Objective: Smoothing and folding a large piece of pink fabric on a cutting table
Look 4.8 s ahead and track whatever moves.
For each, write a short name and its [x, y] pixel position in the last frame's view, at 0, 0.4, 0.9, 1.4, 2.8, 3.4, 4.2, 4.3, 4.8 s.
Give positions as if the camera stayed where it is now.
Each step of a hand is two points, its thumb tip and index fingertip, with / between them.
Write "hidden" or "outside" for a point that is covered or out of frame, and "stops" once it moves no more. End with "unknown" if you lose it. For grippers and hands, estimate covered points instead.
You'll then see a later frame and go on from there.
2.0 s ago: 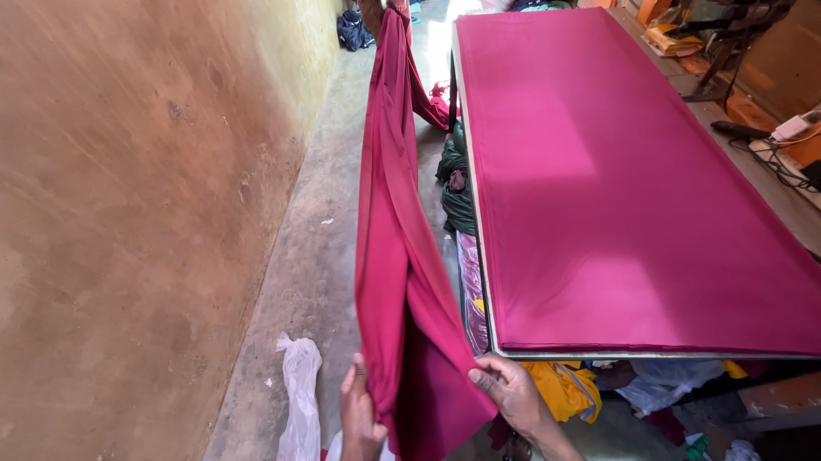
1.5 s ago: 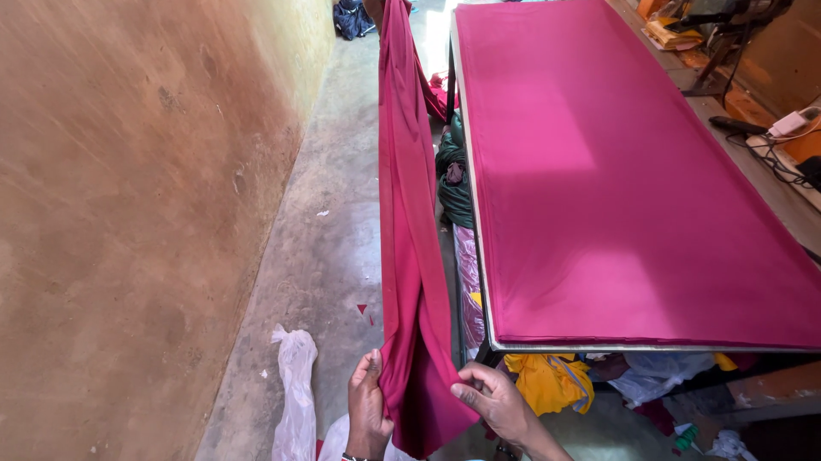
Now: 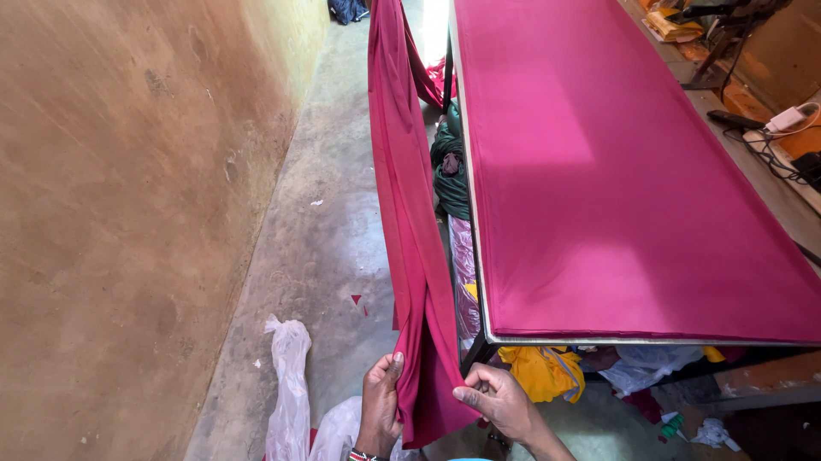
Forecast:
large pink fabric sheet: [408, 218] [402, 215] [400, 208] [399, 188] [359, 212] [415, 195] [432, 241] [443, 239] [433, 224]
left hand: [401, 354]/[405, 362] [401, 351]/[407, 355] [396, 345]/[403, 352] [393, 343]/[395, 337] [394, 360]/[395, 376] [366, 366]/[373, 363] [409, 392]/[413, 410] [424, 399]/[426, 416] [427, 390]/[431, 407]
right hand: [454, 391]/[470, 397] [455, 387]/[469, 393] [446, 383]/[461, 388] [452, 358]/[464, 366] [457, 367]/[463, 372] [487, 372]/[490, 378] [537, 397]/[538, 404] [530, 407]/[531, 412] [521, 391]/[521, 393]

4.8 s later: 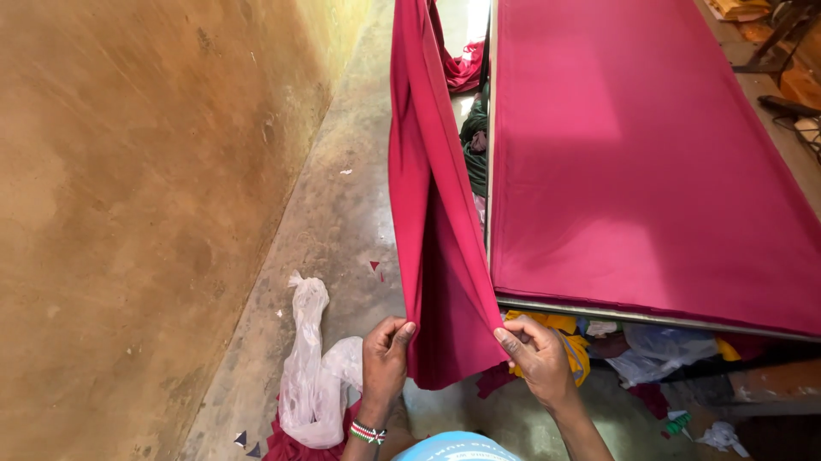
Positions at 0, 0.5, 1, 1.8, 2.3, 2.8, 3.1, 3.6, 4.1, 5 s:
large pink fabric sheet: [432, 173] [426, 161] [434, 147] [434, 147] [402, 143] [415, 156] [403, 158] [383, 159] [393, 169] [382, 167]
left hand: [412, 323]/[413, 339] [396, 322]/[398, 337] [392, 307]/[392, 324] [388, 305]/[389, 321] [367, 309]/[371, 322] [376, 305]/[383, 314] [289, 293]/[295, 292] [378, 295]/[383, 300] [320, 304]/[328, 304] [406, 301]/[409, 306]
right hand: [498, 334]/[499, 337] [487, 312]/[489, 319] [495, 288]/[497, 295] [488, 290]/[491, 297] [489, 286]/[492, 289] [481, 280]/[482, 285] [556, 254]/[560, 249] [421, 294]/[423, 299] [504, 282]/[505, 277] [408, 302]/[408, 304]

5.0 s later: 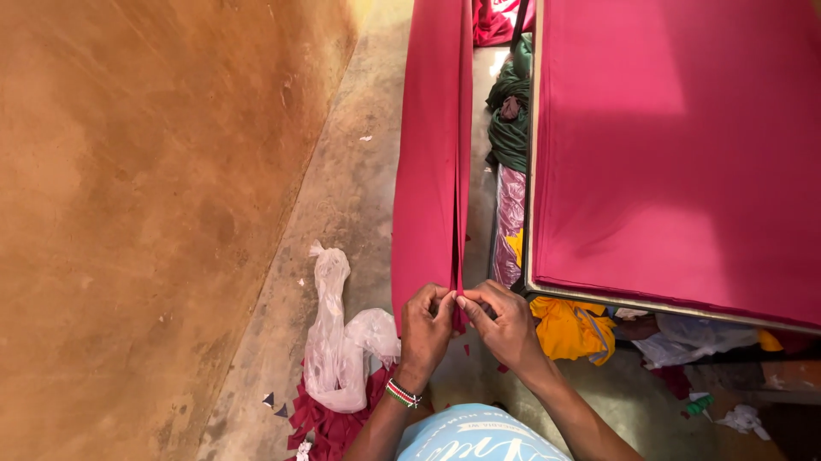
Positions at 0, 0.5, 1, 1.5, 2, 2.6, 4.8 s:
large pink fabric sheet: [434, 147] [450, 137] [444, 135] [445, 143] [460, 143] [483, 151] [361, 94]
left hand: [454, 293]/[457, 299] [448, 292]/[454, 298] [446, 298]/[451, 307] [447, 308]/[451, 316] [454, 299]/[458, 306] [449, 303]/[459, 303] [76, 255]/[80, 204]
right hand: [461, 298]/[460, 299] [456, 307]/[457, 311] [455, 312]/[453, 311] [454, 321]/[457, 325] [462, 310]/[465, 315] [465, 316]/[473, 333] [542, 266]/[547, 259]

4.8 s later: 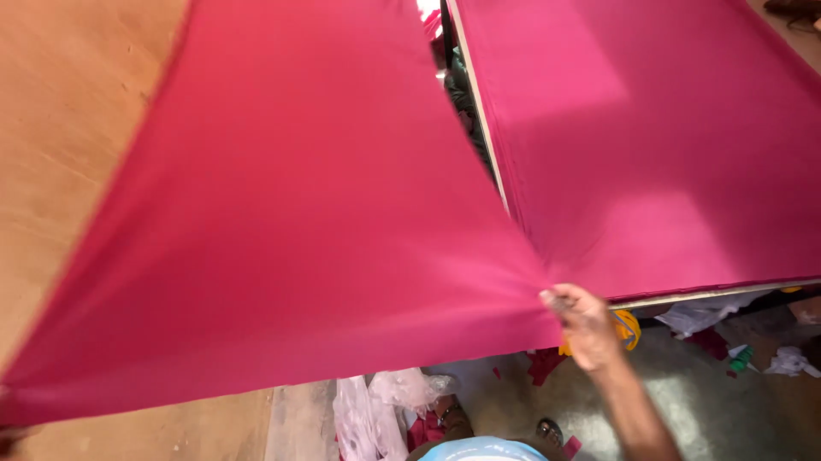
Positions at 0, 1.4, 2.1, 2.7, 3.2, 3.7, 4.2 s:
large pink fabric sheet: [314, 179] [676, 100] [684, 113] [698, 125] [696, 147] [701, 142] [703, 109]
left hand: [65, 433]/[57, 376] [512, 245]/[511, 251] [512, 257]/[509, 263] [520, 282]/[512, 292] [521, 295]/[513, 305] [517, 297]/[511, 304] [577, 250]/[551, 225]
right hand: [549, 301]/[552, 290] outside outside outside outside outside outside

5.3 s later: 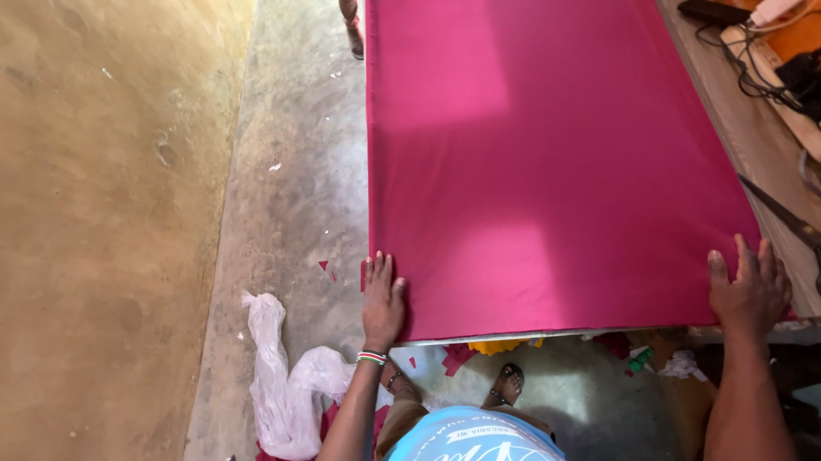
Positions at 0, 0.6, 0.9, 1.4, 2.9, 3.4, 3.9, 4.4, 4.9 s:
large pink fabric sheet: [539, 141] [525, 124] [513, 106] stops
left hand: [400, 281]/[388, 257] [381, 288]/[385, 268] [381, 289]/[385, 268] [386, 295]/[377, 267] [381, 296]/[377, 269] stops

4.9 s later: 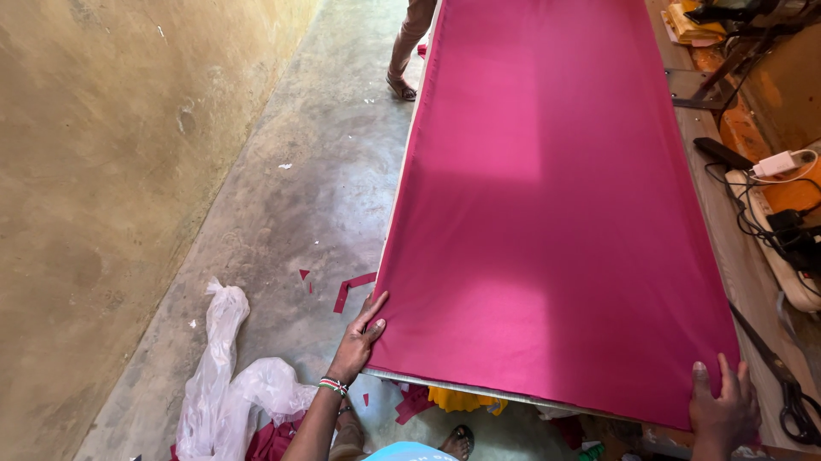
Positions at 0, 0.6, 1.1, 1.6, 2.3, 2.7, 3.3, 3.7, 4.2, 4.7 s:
left hand: [386, 320]/[386, 292] [386, 320]/[386, 293] [386, 320]/[386, 293] [386, 320]/[386, 292] [391, 323]/[392, 295] [390, 323]/[391, 295] [392, 325]/[393, 297] [385, 327]/[388, 298] [327, 363]/[334, 360] [264, 361]/[263, 360]
right hand: [700, 366]/[721, 356] [700, 365]/[721, 356] [699, 365]/[721, 356] [700, 365]/[721, 355] [707, 367]/[728, 358] [672, 353]/[687, 343] [399, 442]/[390, 429] [408, 433]/[401, 419] [290, 429]/[297, 413] [262, 446]/[266, 428]

